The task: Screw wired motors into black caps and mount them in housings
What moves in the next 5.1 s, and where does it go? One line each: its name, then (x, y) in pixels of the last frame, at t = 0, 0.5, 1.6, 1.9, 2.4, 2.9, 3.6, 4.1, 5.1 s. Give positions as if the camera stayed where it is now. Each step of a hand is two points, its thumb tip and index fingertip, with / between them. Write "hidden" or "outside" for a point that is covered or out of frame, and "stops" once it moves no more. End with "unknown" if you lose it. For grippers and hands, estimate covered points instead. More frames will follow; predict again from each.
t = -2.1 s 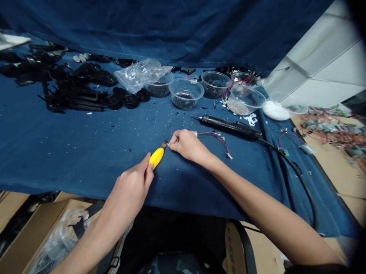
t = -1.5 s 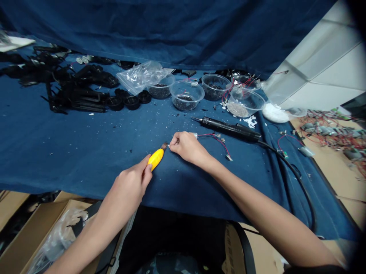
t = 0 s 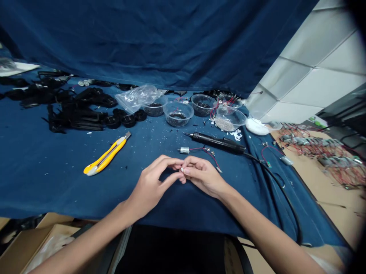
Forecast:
small silver motor with red wires: (185, 150) (185, 150) (197, 155) (200, 156) (218, 166) (221, 147) (205, 149) (202, 149) (199, 152)
left hand: (181, 175)/(184, 165) (184, 168)/(187, 163) (168, 162)/(169, 162) (166, 161)/(167, 163) (171, 158)/(172, 159) (201, 157)/(202, 157) (197, 158)/(194, 159) (194, 156)/(191, 158) (192, 156)/(191, 158)
right hand: (184, 171)/(183, 170) (187, 166)/(187, 164) (179, 149)/(181, 151) (194, 157)/(198, 157) (215, 171)/(214, 161) (219, 150)/(217, 145) (198, 152)/(199, 149) (193, 151)/(201, 156) (192, 151)/(199, 160)

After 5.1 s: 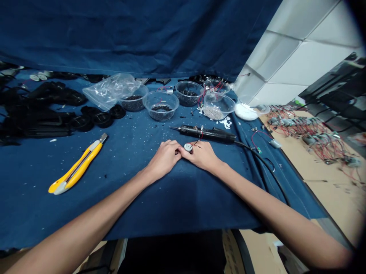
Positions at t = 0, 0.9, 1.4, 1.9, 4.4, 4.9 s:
small silver motor with red wires: (188, 148) (187, 148) (186, 147) (184, 144) (190, 142) (190, 160)
left hand: (181, 152)/(181, 155) (181, 153)/(182, 151) (190, 148)/(192, 146) (189, 146)/(188, 144) (201, 144)/(198, 151) (199, 143)/(193, 149)
right hand: (180, 148)/(189, 156) (178, 149)/(188, 156) (179, 150)/(186, 155) (178, 151)/(186, 155) (193, 136)/(183, 148) (185, 133)/(175, 139)

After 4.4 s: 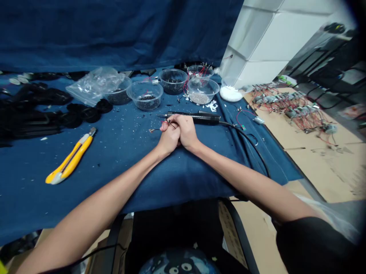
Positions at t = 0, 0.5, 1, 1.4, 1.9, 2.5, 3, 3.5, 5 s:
small silver motor with red wires: (172, 126) (174, 143) (182, 133) (171, 135) hidden hidden (168, 135) (175, 123) (171, 124)
tiny white plastic gear: hidden (175, 154) hidden hidden hidden hidden (162, 135) (166, 120) (165, 120)
round black plastic cap: (104, 106) (104, 106) (104, 106) (104, 106) (104, 106) (104, 106) (104, 106) (101, 107) (163, 122)
left hand: (184, 128)/(182, 135) (181, 126)/(176, 133) (185, 141)/(183, 140) (173, 147)/(176, 133) (117, 99)/(153, 98) (120, 100)/(158, 100) (131, 113)/(142, 114) (108, 109)/(99, 99) (163, 112)/(163, 123)
right hand: (173, 119)/(165, 132) (167, 119)/(159, 126) (181, 122)/(182, 133) (210, 130)/(211, 120) (157, 125)/(154, 120) (147, 145)/(145, 133) (167, 140)/(167, 132) (173, 127)/(170, 121) (170, 123)/(170, 124)

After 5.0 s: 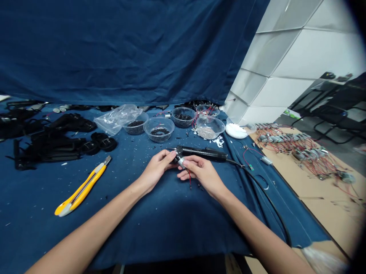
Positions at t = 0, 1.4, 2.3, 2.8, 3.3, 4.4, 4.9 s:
round black plastic cap: (174, 156) (174, 158) (177, 161) (178, 158) (177, 161) (178, 163) (179, 158)
left hand: (176, 152)/(175, 160) (184, 168)/(175, 156) (181, 173)/(180, 155) (179, 164)/(177, 154) (179, 164)/(178, 156) (177, 162)/(178, 154) (178, 161)/(178, 151)
right hand: (182, 162)/(181, 160) (185, 167)/(180, 159) (184, 170)/(181, 153) (185, 161)/(185, 150) (182, 168)/(182, 159) (182, 169)/(179, 161) (182, 165)/(181, 152)

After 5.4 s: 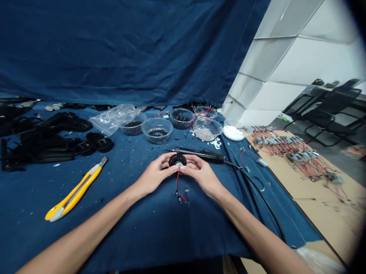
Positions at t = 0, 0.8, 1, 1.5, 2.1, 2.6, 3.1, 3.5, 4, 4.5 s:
small silver motor with red wires: (178, 164) (176, 165) (176, 167) (180, 177) (181, 176) (180, 174) (186, 169) (175, 173) stops
tiny white plastic gear: hidden (175, 163) (175, 166) (178, 175) (179, 175) (178, 172) hidden hidden hidden hidden
round black plastic cap: (177, 161) (175, 165) (176, 166) (182, 177) (182, 176) (181, 173) (179, 174) (172, 178) stops
black corded electric screwdriver: (199, 155) (199, 155) (199, 155) (199, 155) (199, 155) (199, 155) (199, 155) (199, 155) (200, 156) (226, 142)
left hand: (180, 167)/(178, 155) (181, 175)/(175, 148) (181, 178)/(177, 152) (182, 189)/(180, 160) (182, 187)/(177, 160) (181, 184)/(177, 158) (187, 183)/(185, 166) (177, 187)/(175, 174) (182, 156)/(181, 149) (174, 133)/(175, 132)
right hand: (180, 169)/(180, 158) (183, 170)/(176, 163) (177, 177)/(173, 166) (175, 181)/(176, 180) (174, 180)/(183, 186) (174, 177)/(181, 183) (186, 175)/(186, 170) (173, 179)/(175, 175) (196, 152)/(191, 159) (222, 135)/(225, 135)

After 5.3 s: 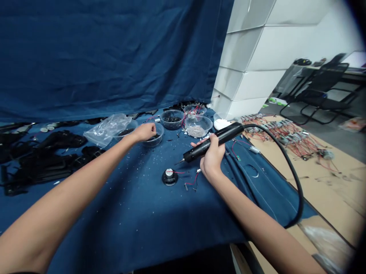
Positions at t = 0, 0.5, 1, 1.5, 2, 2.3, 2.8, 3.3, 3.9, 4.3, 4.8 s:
black corded electric screwdriver: (212, 143) (203, 149) (199, 152) (197, 154) stops
left hand: (155, 133)/(155, 133) (162, 154)/(163, 153) (167, 164)/(165, 165) (167, 166)/(164, 171) (166, 166)/(165, 170) (166, 166)/(166, 168) (165, 164)/(168, 164) stops
right hand: (213, 133)/(213, 136) (207, 139)/(205, 143) (203, 142)/(202, 146) (200, 144)/(200, 148) stops

